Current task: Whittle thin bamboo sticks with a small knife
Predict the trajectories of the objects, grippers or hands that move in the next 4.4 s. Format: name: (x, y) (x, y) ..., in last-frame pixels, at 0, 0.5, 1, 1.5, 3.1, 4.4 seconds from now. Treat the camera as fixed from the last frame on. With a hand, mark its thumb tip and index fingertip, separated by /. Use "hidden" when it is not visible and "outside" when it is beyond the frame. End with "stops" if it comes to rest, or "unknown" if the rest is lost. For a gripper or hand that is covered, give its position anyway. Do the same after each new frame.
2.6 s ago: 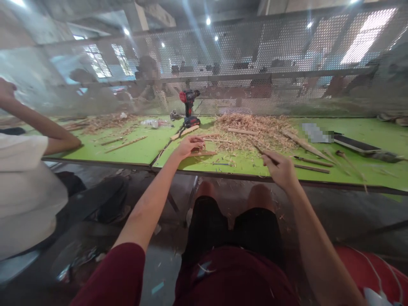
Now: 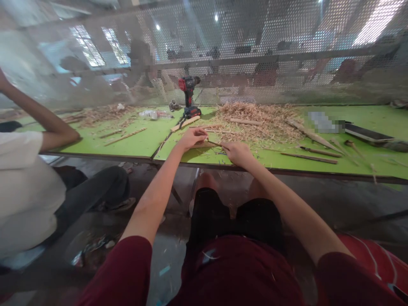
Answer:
small knife with yellowish handle: (219, 144) (219, 145) (219, 145) (219, 146) (219, 147) (229, 138)

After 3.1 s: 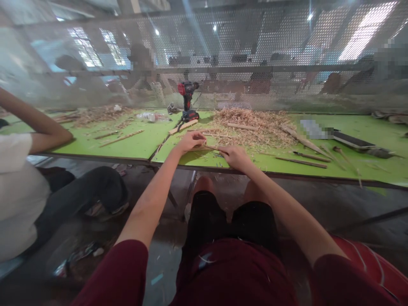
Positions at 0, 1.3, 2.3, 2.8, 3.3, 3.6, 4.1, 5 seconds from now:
small knife with yellowish handle: (216, 150) (226, 141) (215, 144) (213, 146) (215, 143) stops
right hand: (221, 151)/(216, 149) (227, 143)/(226, 143) (216, 148)/(208, 146) (216, 149)/(208, 147) (214, 147)/(212, 146) (213, 143)/(214, 144) stops

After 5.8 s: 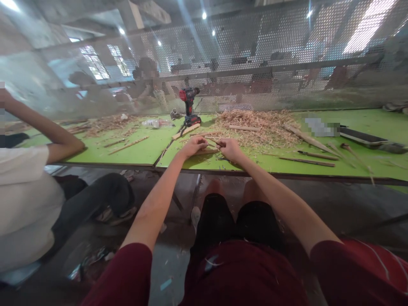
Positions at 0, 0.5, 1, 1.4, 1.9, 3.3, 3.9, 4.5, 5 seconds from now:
small knife with yellowish handle: (219, 144) (220, 143) (227, 137) (229, 135) (229, 135) (318, 167) (295, 179) (320, 158) (322, 162)
right hand: (218, 147)/(219, 150) (218, 147)/(218, 150) (223, 140)/(223, 142) (225, 137)/(226, 142) (224, 137)/(228, 143) (308, 170)/(309, 168) (298, 188)/(301, 180) (315, 167)/(311, 163) (309, 161)/(306, 162)

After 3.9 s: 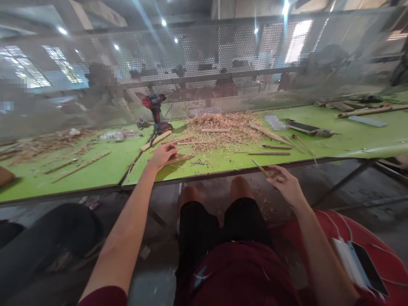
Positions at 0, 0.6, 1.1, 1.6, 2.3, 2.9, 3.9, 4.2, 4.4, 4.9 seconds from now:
small knife with yellowish handle: (263, 170) (278, 149) (280, 152) (255, 152) (253, 157) (194, 138) (187, 139) (195, 135) (201, 131) (211, 135)
flat bamboo strip: (269, 154) (269, 154) (264, 148) (247, 154) (232, 164) (177, 144) (175, 143) (177, 142) (184, 140) (195, 143)
right hand: (266, 178)/(268, 170) (276, 157)/(273, 153) (270, 153)/(269, 154) (245, 163)/(245, 162) (242, 169)/(243, 166) (186, 143)/(190, 145) (177, 142)/(179, 145) unknown

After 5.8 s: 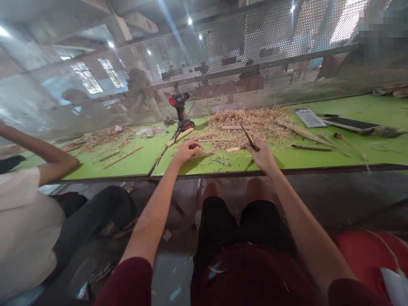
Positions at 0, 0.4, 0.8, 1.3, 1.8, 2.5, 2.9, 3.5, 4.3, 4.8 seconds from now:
small knife with yellowish handle: (250, 140) (249, 140) (244, 149) (252, 136) (253, 120) (239, 189) (244, 191) (246, 190) (249, 185) (247, 184)
flat bamboo strip: (237, 149) (237, 149) (231, 157) (231, 156) (225, 158) (237, 166) (241, 167) (240, 169) (240, 171) (239, 173)
left hand: (200, 150)/(200, 149) (197, 145)/(198, 142) (225, 162)/(225, 162) (226, 169)/(226, 174) (224, 181)/(225, 183) (234, 192)/(237, 198) (239, 195)/(241, 201) (240, 196)/(240, 203) (239, 196)/(239, 201) (236, 198)/(234, 203)
right hand: (244, 144)/(242, 146) (244, 144)/(242, 147) (239, 150)/(236, 152) (242, 143)/(237, 145) (237, 133)/(236, 135) (248, 191)/(240, 191) (254, 191)/(245, 188) (255, 189)/(249, 184) (256, 185)/(254, 180) (254, 181)/(252, 177)

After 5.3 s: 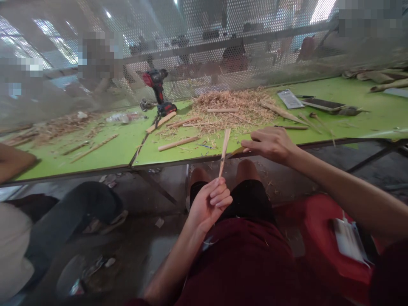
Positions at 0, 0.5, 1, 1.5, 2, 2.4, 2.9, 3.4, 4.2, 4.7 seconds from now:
small knife with yellowish handle: (237, 152) (234, 159) (227, 156) (224, 158) (220, 152) (213, 143) (210, 137) (213, 136) (245, 93) (240, 167)
flat bamboo strip: (224, 153) (222, 155) (213, 153) (216, 152) (213, 153) (208, 150) (204, 148) (207, 147) (221, 169) (223, 152)
left hand: (222, 179)/(217, 184) (223, 183)/(221, 193) (216, 176)/(216, 191) (222, 177)/(222, 193) (220, 169)/(219, 186) (211, 165)/(212, 179) (206, 165)/(206, 178) (208, 166)/(207, 178) (217, 182)/(216, 199) (226, 180)/(228, 196)
right hand: (242, 147)/(241, 145) (240, 154)/(242, 154) (229, 146)/(235, 155) (222, 150)/(225, 157) (221, 141)/(223, 148) (212, 136)/(213, 140) (211, 129)/(212, 133) (212, 124)/(215, 129) (242, 96)/(249, 104) (234, 159)/(237, 165)

